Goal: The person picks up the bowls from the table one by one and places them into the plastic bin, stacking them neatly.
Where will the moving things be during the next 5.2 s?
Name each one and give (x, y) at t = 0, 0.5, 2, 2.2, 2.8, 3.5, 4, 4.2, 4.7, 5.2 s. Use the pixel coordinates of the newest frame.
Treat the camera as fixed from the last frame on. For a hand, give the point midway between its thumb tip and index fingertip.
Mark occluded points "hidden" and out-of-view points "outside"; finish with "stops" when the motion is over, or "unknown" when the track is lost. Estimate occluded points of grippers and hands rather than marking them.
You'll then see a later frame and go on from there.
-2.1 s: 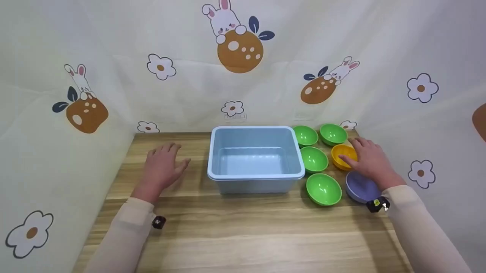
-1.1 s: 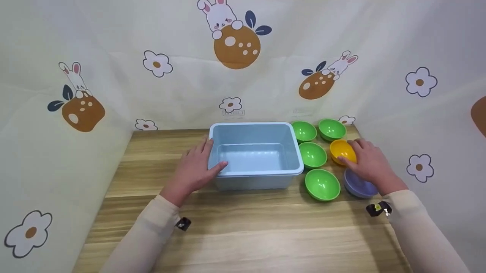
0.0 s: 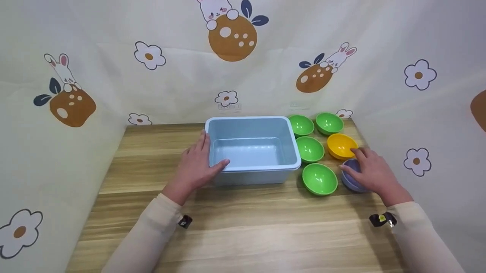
purple bowl: (355, 175) (355, 175) (358, 173) (359, 171) (350, 155) (326, 139) (309, 132) (300, 131) (283, 127) (269, 125)
right hand: (342, 161) (346, 165) (353, 175) (354, 173) (346, 157) (321, 141) (304, 135) (296, 134) (279, 131) (266, 130)

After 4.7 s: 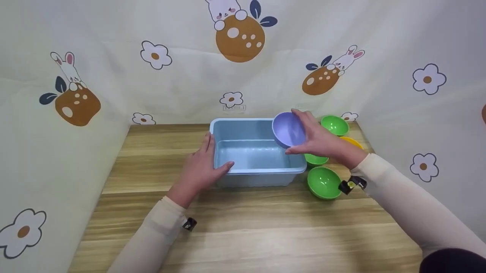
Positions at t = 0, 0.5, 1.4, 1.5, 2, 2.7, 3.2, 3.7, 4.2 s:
purple bowl: (289, 130) (276, 128) (249, 129) (247, 128) (239, 133) (232, 144) (232, 150) stops
right hand: (285, 133) (272, 133) (243, 133) (241, 133) (232, 135) (228, 148) (227, 153) (227, 156) (229, 157)

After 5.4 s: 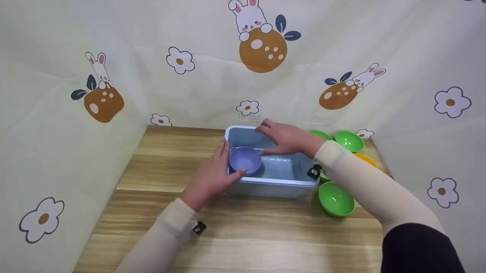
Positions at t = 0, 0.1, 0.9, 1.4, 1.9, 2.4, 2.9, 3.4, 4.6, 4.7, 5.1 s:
right hand: (254, 146) (259, 142) (305, 150) (326, 161) (339, 173) (341, 181) (334, 190) (332, 197) (331, 199) (331, 199) (334, 193)

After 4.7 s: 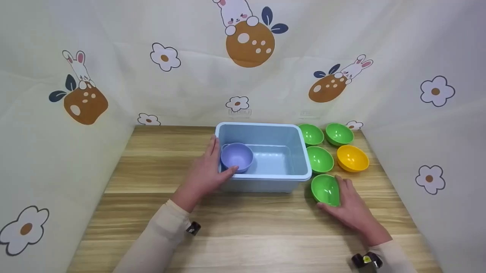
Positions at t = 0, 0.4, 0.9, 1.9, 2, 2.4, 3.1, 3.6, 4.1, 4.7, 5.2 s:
green bowl: (327, 190) (332, 186) (339, 173) (328, 154) (326, 153) (320, 148) (300, 141) (290, 135) (276, 133) (265, 133) (257, 136)
right hand: (324, 191) (326, 185) (336, 173) (324, 155) (322, 154) (314, 150) (296, 144) (286, 139) (272, 136) (261, 137) (253, 139)

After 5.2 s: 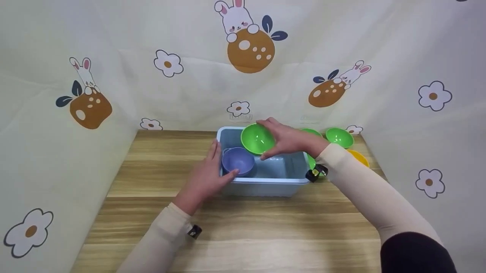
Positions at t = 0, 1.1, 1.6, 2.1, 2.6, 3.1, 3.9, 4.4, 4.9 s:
green bowl: (258, 140) (245, 145) (241, 151) (239, 155) (238, 158) stops
right hand: (254, 143) (241, 148) (238, 154) (236, 159) (235, 161) (235, 163) (235, 163) (240, 155) (253, 152)

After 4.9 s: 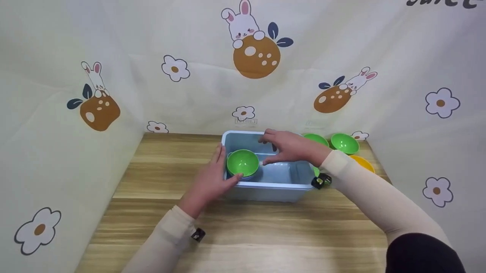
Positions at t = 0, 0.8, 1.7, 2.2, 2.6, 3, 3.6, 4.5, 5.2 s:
right hand: (257, 157) (305, 157) (336, 168) (339, 169) (342, 169) (351, 165) (361, 165) (357, 171) (356, 171)

